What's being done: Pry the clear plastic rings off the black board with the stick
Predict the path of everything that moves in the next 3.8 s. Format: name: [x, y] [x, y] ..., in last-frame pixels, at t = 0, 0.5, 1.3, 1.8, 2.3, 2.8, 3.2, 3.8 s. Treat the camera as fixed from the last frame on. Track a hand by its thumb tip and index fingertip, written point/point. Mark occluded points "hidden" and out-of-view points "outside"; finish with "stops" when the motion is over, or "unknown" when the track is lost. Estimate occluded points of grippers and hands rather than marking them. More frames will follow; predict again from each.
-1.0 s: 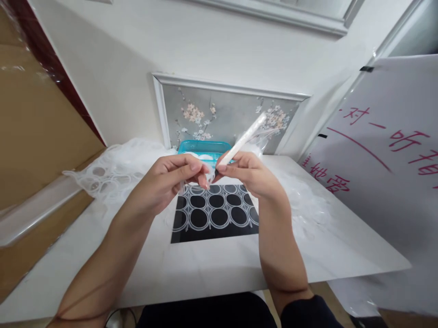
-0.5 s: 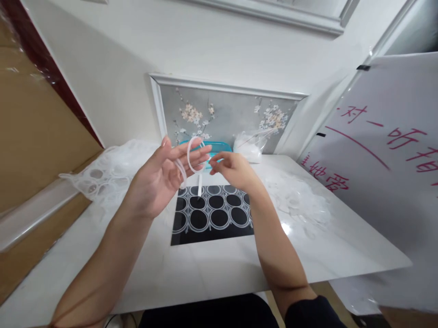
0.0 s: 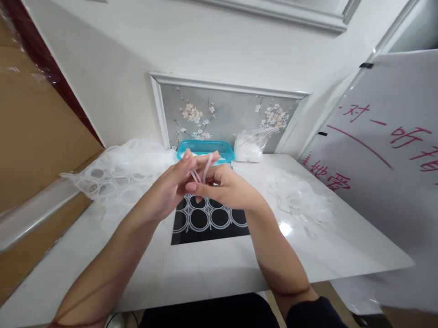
bunch of clear plastic rings: [203, 170] [216, 157] [204, 163] [207, 175] [209, 185] [212, 190] [211, 191] [212, 194]
left hand: [195, 149]/[223, 160] [211, 170]/[194, 134] [208, 173]/[206, 175] [216, 191]/[214, 193] [215, 202]/[213, 211] [217, 204]/[215, 216] [213, 202]/[208, 217] [215, 201]/[208, 220]
right hand: [187, 193]/[195, 199] [226, 141]/[206, 154] [220, 143]/[184, 158] [231, 152]/[187, 154] [265, 175]/[187, 161] [297, 207]/[185, 169] [297, 200]/[189, 164] [301, 202]/[189, 166]

